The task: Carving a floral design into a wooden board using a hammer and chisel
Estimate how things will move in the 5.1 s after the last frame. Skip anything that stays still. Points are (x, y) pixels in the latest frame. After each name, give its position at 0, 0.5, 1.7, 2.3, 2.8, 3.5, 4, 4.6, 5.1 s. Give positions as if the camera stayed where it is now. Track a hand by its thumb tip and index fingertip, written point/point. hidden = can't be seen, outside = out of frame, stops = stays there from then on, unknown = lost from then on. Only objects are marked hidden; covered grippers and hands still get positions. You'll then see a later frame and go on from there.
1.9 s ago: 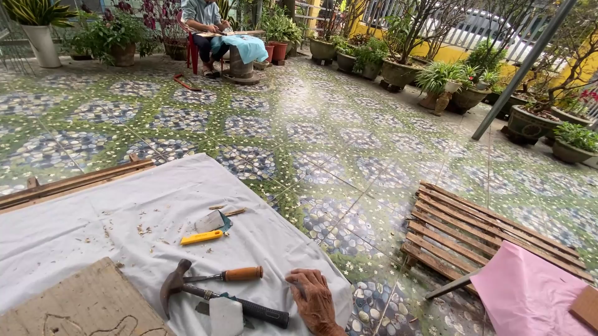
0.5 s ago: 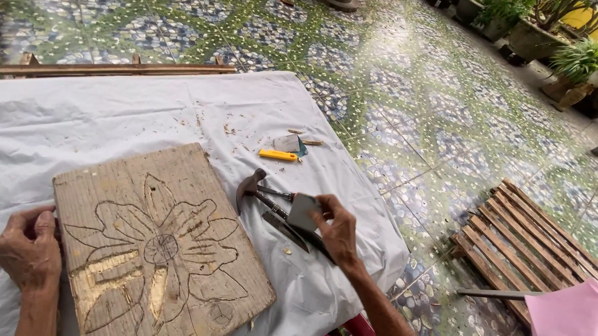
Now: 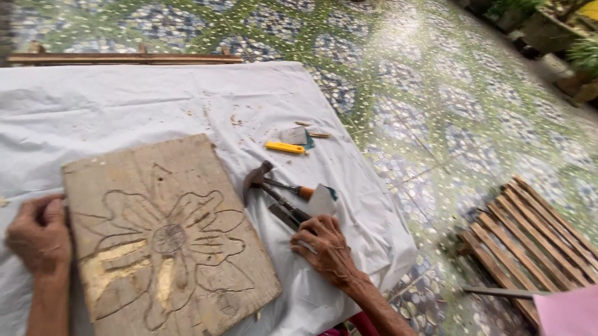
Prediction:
flat dark metal carving blade: (285, 217) (285, 217) (285, 217) (285, 217) (285, 217) (285, 217) (285, 217) (273, 224) (273, 221)
right hand: (291, 246)/(292, 240) (303, 217)/(303, 208) (234, 235)/(224, 234) (325, 212)/(324, 208) (320, 230)/(316, 225) (328, 214)/(325, 212) (288, 225)/(287, 217) (284, 231)/(282, 222) (284, 230)/(282, 225)

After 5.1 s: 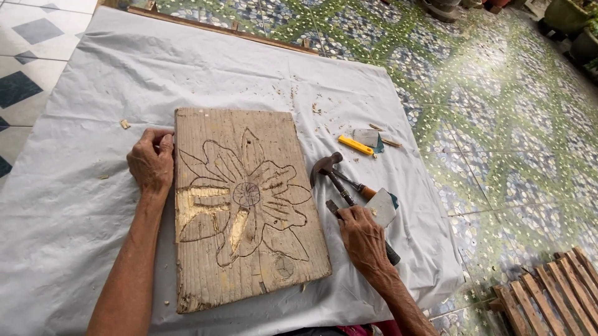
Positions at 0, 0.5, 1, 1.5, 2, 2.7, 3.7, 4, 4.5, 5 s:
flat dark metal carving blade: (335, 209) (337, 202) (337, 200) (342, 203) (298, 219) (249, 215) (237, 254) (236, 256) (235, 250) (233, 255)
right hand: (340, 221)/(339, 216) (346, 220)/(341, 209) (346, 217)/(340, 205) (346, 214)/(344, 201) (293, 219)/(300, 205) (245, 216)/(239, 213) (251, 243)/(233, 251) (267, 252)/(233, 257) (255, 239)/(237, 247) (238, 246)/(236, 247)

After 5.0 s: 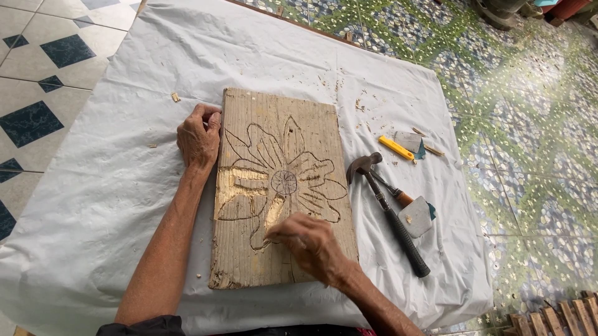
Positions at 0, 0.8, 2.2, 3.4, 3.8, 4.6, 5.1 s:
flat dark metal carving blade: (271, 240) hidden (357, 216) (354, 209) stops
right hand: (274, 232)/(272, 232) (269, 258)/(258, 265) (376, 232)/(371, 223) (364, 234)/(359, 222) stops

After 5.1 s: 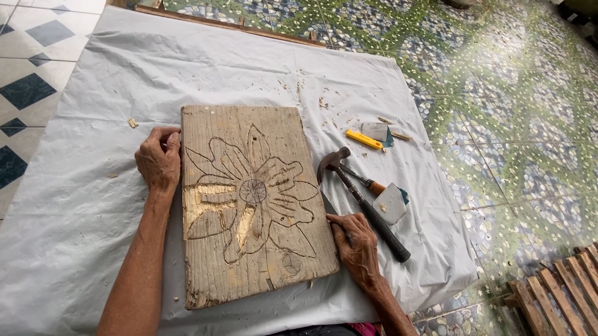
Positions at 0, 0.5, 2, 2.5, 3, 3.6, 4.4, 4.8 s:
wooden board with carved flower: (254, 198) (254, 198) (254, 198) (254, 198) (244, 196) (247, 204) (251, 209) (252, 210)
left hand: (174, 134)/(177, 130) (175, 135)/(178, 130) (181, 137)/(180, 135) (185, 136)/(180, 139) (187, 139)/(189, 129) (195, 137)/(192, 121) (191, 133)/(191, 122) (190, 133)/(192, 122)

